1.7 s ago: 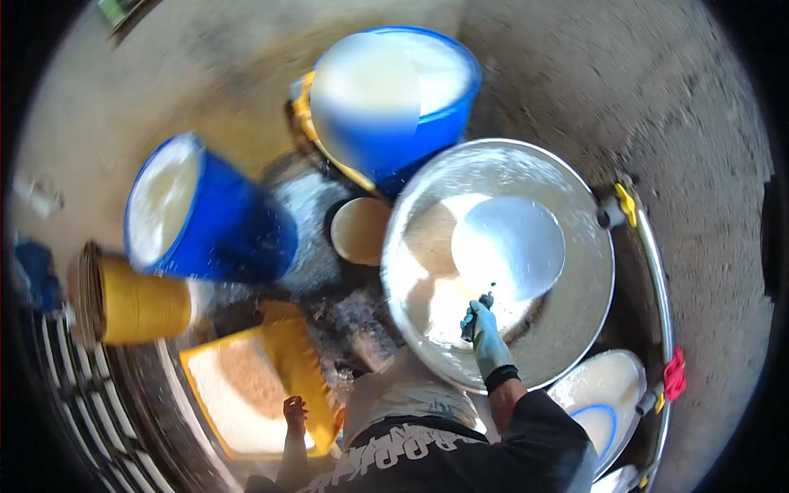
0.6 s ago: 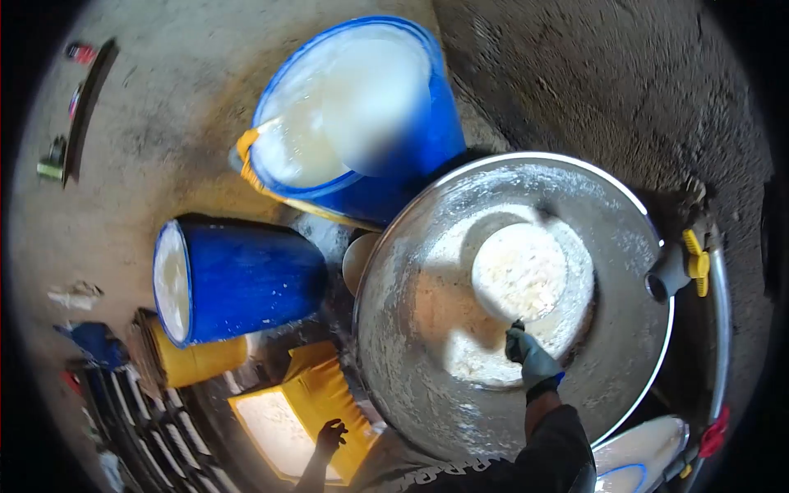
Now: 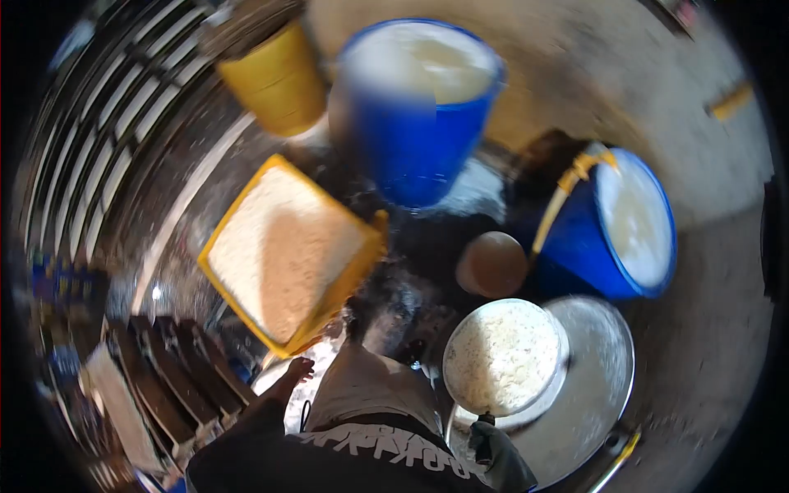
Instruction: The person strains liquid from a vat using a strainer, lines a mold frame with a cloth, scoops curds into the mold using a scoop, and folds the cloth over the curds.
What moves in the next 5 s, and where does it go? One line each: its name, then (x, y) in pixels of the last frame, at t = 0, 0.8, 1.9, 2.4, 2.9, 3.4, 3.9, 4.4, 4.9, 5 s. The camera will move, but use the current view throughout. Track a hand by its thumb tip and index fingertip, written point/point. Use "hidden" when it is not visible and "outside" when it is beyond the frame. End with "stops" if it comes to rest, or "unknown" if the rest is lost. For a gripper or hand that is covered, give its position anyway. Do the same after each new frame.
round metal scoop with black handle: (502, 357) (261, 241) (514, 437) (532, 407) (555, 384) (502, 353) (306, 273) (272, 236) (470, 219) (545, 303)
left hand: (315, 361)/(313, 362) (267, 338)/(265, 338) (411, 324)/(411, 316) (447, 348)/(441, 334) (439, 348)/(432, 337) (307, 366)/(303, 367) (270, 343)/(261, 336) (268, 342)/(259, 334) (269, 327)/(264, 326) (286, 323)/(283, 319)
right hand: (477, 423)/(478, 428) (275, 288)/(278, 292) (497, 415)/(495, 415) (515, 394)/(514, 397) (520, 405)/(520, 410) (478, 420)/(478, 425) (332, 334)/(334, 339) (292, 276)/(293, 283) (457, 292)/(467, 292) (503, 343)/(509, 344)

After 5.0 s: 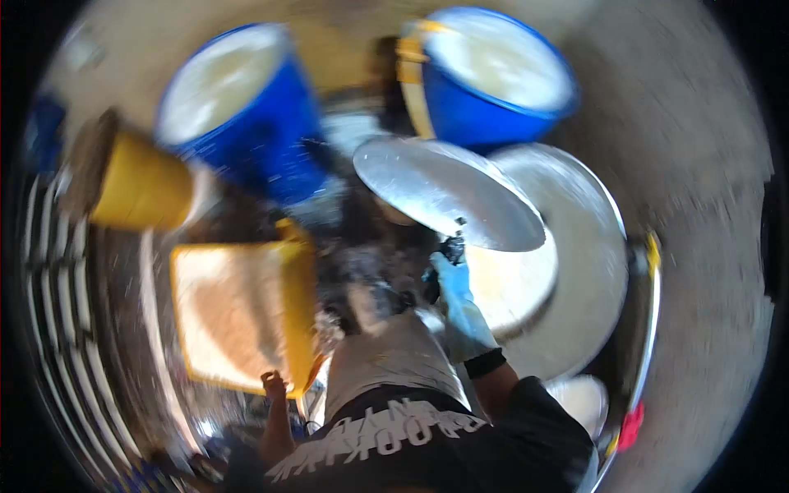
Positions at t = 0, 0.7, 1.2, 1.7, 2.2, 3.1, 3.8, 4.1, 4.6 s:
round metal scoop with black handle: (449, 194) (538, 278) (513, 296) (506, 278) (357, 302) (210, 318) (232, 218) (386, 228) (424, 241)
yellow mold lining cloth: (247, 314) (247, 314) (247, 314) (247, 314) (247, 314) (247, 314) (240, 316) (248, 326) (245, 334)
left hand: (276, 369)/(272, 369) (379, 308)/(365, 304) (392, 299)/(379, 296) (342, 343)/(340, 340) (307, 401)/(310, 403) (237, 386)/(245, 372) (297, 405)/(297, 401) (302, 411)/(305, 408) (297, 424)/(296, 416)
right hand: (438, 257)/(445, 253) (561, 304)/(562, 306) (542, 319)/(542, 323) (531, 339)/(535, 341) (409, 346)/(416, 348) (256, 337)/(258, 338) (302, 236)/(311, 219) (459, 215)/(457, 206) (479, 232)/(480, 224)

